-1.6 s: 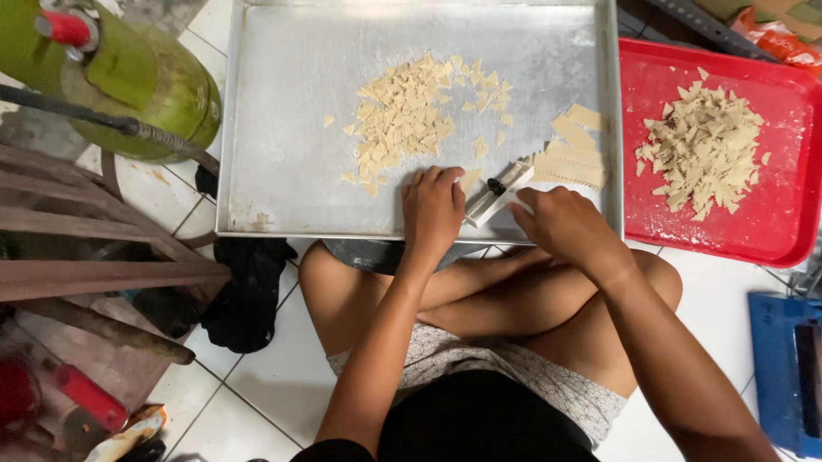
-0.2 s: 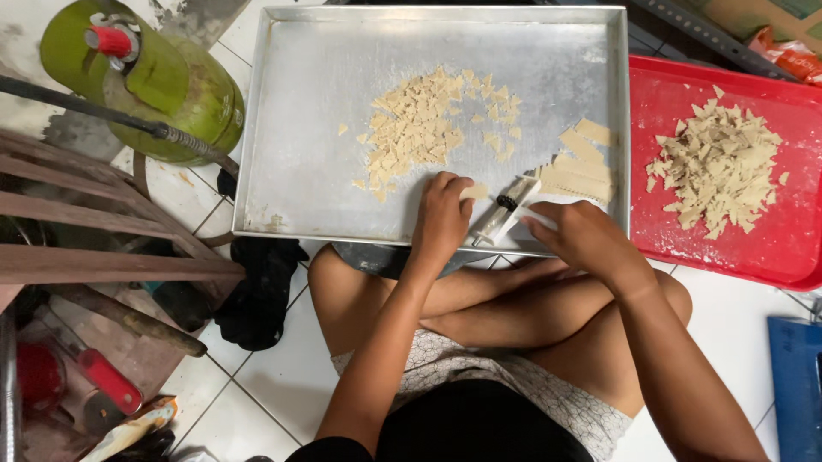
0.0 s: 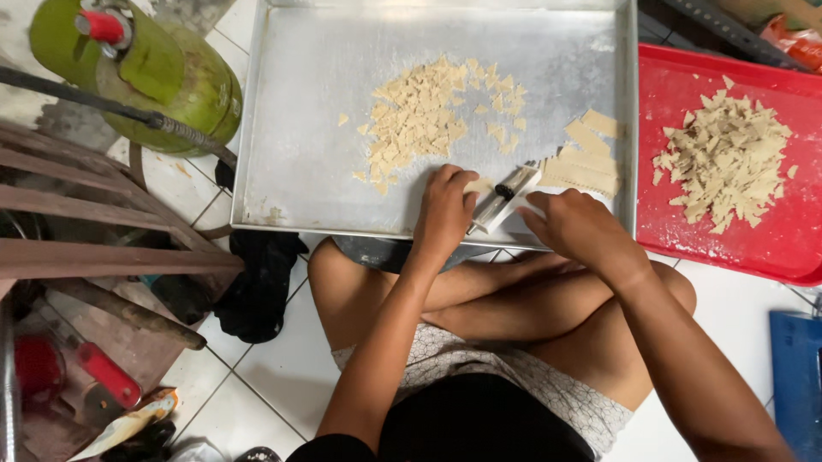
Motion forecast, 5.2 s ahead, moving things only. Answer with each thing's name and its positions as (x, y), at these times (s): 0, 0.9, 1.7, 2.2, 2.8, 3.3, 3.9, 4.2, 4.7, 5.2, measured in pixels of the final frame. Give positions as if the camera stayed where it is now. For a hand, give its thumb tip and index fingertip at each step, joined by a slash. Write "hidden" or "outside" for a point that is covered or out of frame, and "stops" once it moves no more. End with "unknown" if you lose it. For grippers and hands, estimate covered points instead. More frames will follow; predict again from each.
white rolling dough cutter: (510, 199) (481, 167) (499, 136) (515, 201) (491, 180) (482, 146) (518, 196) (513, 202) (488, 179) (488, 146)
left hand: (474, 196)/(476, 178) (451, 181)/(460, 167) (461, 186)/(449, 166) (467, 190)/(474, 178) (464, 188)/(469, 174) (479, 197)/(446, 154) (471, 195)/(468, 180) (472, 196)/(470, 180) (456, 186)/(462, 171) (439, 176)/(437, 157)
right hand: (525, 216)/(529, 208) (493, 183)/(493, 173) (509, 158)/(518, 144) (534, 219)/(533, 211) (502, 200)/(508, 190) (491, 178)/(499, 154) (536, 213)/(537, 203) (526, 220)/(531, 212) (499, 199)/(505, 190) (490, 177)/(499, 158)

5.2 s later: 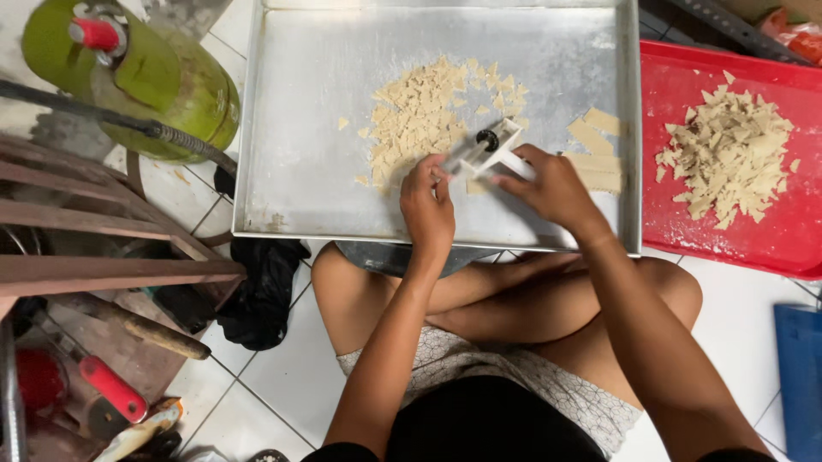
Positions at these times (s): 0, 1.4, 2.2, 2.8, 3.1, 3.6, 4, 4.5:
white rolling dough cutter: (493, 149) (499, 192) (528, 167) (568, 167) (624, 159) (628, 163) (628, 162) (643, 158)
left hand: (444, 180)/(441, 161) (466, 192)/(469, 178) (478, 193)/(475, 178) (493, 197)/(497, 178) (559, 169)/(568, 136) (544, 127)/(561, 92) (492, 124)/(495, 95) (582, 187)/(574, 160)
right hand: (496, 180)/(504, 160) (512, 209)/(516, 201) (541, 181)/(538, 182) (575, 188)/(572, 182) (632, 181)/(619, 175) (634, 185)/(620, 179) (633, 185)/(622, 178) (650, 180)/(635, 175)

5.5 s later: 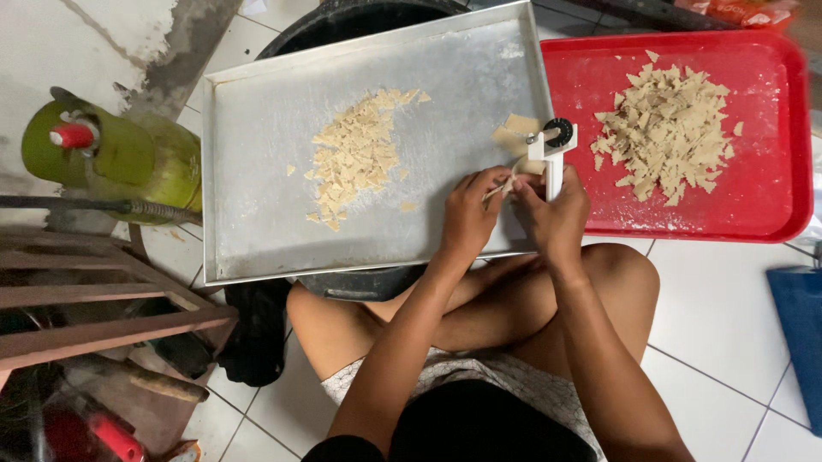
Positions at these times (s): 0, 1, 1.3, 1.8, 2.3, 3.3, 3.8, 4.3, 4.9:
white rolling dough cutter: (552, 148) (540, 152) (576, 151) (558, 154) (470, 160) (467, 157) (473, 189) (451, 214) (435, 201)
flat dough strip: (509, 181) (510, 182) (506, 182) (500, 198) (436, 214) (439, 200) (430, 204) (423, 201) hidden
left hand: (500, 194)/(507, 171) (502, 184)/(505, 181) (477, 179)/(477, 178) (477, 192)/(488, 185) (402, 199)/(409, 184) (417, 211)/(423, 200) (417, 218)/(416, 198) (421, 214)/(423, 193) (410, 209)/(417, 195)
right hand: (516, 182)/(542, 184) (510, 188)/(534, 188) (547, 186)/(565, 189) (522, 186)/(539, 190) (447, 201)/(459, 198) (467, 179)/(477, 184) (479, 208)/(483, 201) (469, 229)/(472, 220) (446, 219)/(457, 211)

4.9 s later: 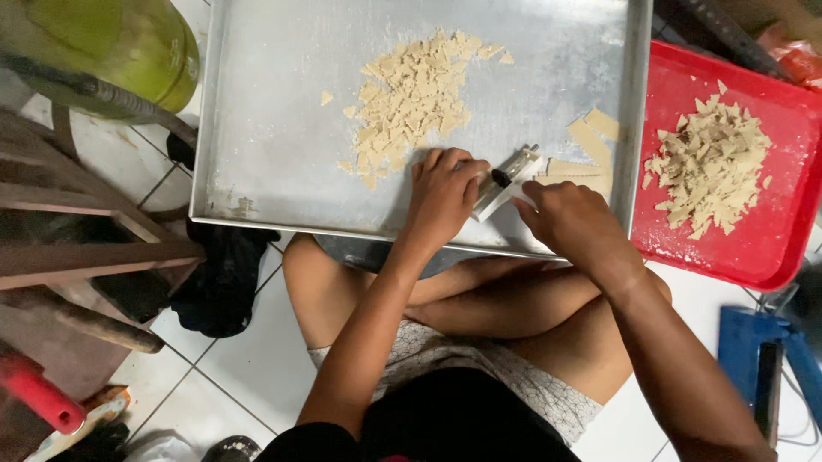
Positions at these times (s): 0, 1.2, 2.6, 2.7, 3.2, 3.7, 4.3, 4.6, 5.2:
white rolling dough cutter: (510, 184) (519, 170) (493, 154) (506, 135) (524, 139) (552, 198) (535, 205) (535, 205) (505, 189)
flat dough strip: hidden (478, 185) (477, 192) (480, 182) (482, 181) (490, 173) (490, 182) (486, 178) (481, 180)
left hand: (474, 184)/(487, 170) (470, 189)/(475, 174) (482, 204)/(448, 149) (482, 204)/(442, 144) (475, 199)/(480, 174) (473, 202)/(495, 179) (474, 194)/(486, 173) (471, 194)/(470, 160) (461, 195)/(478, 172)
right hand: (522, 208)/(528, 200) (528, 188)/(531, 180) (510, 168)/(509, 158) (515, 161)/(521, 147) (539, 162)/(538, 148) (568, 224)/(563, 205) (562, 233)/(558, 220) (557, 231)/(552, 214) (520, 211)/(522, 199)

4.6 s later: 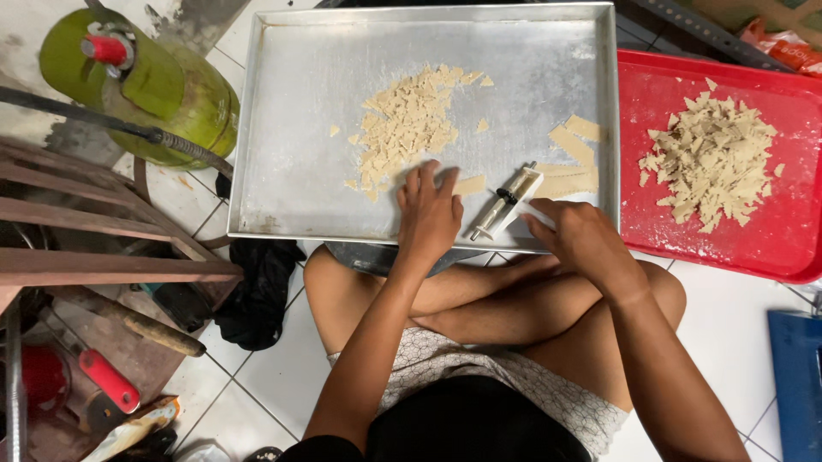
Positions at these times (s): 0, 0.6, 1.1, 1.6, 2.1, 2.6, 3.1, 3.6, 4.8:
white rolling dough cutter: (511, 203) (486, 192) (471, 153) (490, 153) (500, 205) (473, 178) (471, 146) (495, 205) (458, 154)
flat dough strip: (469, 185) (463, 186) (458, 188) (455, 189) (468, 194) (463, 195) (457, 196) (460, 190) (451, 189)
left hand: (456, 200)/(453, 171) (448, 202)/(461, 180) (432, 192)/(430, 166) (459, 202)/(440, 183) (455, 203)/(464, 189) (443, 194)/(452, 178) (463, 210)/(437, 163) (452, 202)/(451, 183) (439, 198)/(425, 159)
right hand: (531, 223)/(530, 211) (499, 210)/(503, 201) (483, 176)/(490, 163) (504, 169)/(510, 159) (511, 224)/(519, 213) (481, 197)/(491, 190) (486, 171)/(490, 153) (514, 222)/(512, 214) (468, 186)/(477, 163)

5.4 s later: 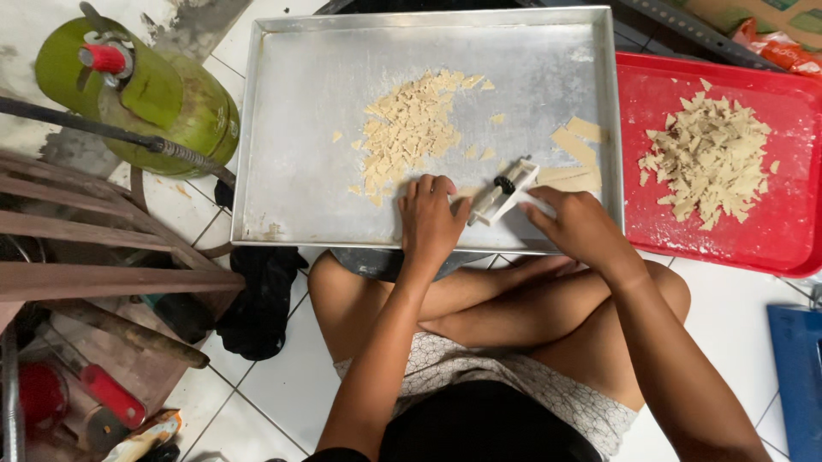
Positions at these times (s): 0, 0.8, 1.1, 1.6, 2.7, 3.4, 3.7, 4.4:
white rolling dough cutter: (507, 191) (484, 192) (473, 176) (504, 169) (474, 186) (491, 173) (513, 192) (492, 210)
left hand: (467, 207)/(450, 195) (453, 197)/(460, 190) (451, 184)/(448, 174) (465, 208)/(449, 187) (448, 202)/(453, 182) (444, 201)/(451, 188) (454, 210)/(454, 179) (460, 209)/(459, 196)
right hand: (527, 208)/(528, 197) (491, 210)/(499, 204) (479, 194)/(487, 189) (520, 186)/(524, 174) (485, 204)/(490, 197) (509, 187)/(507, 181) (526, 206)/(523, 200) (508, 225)/(511, 215)

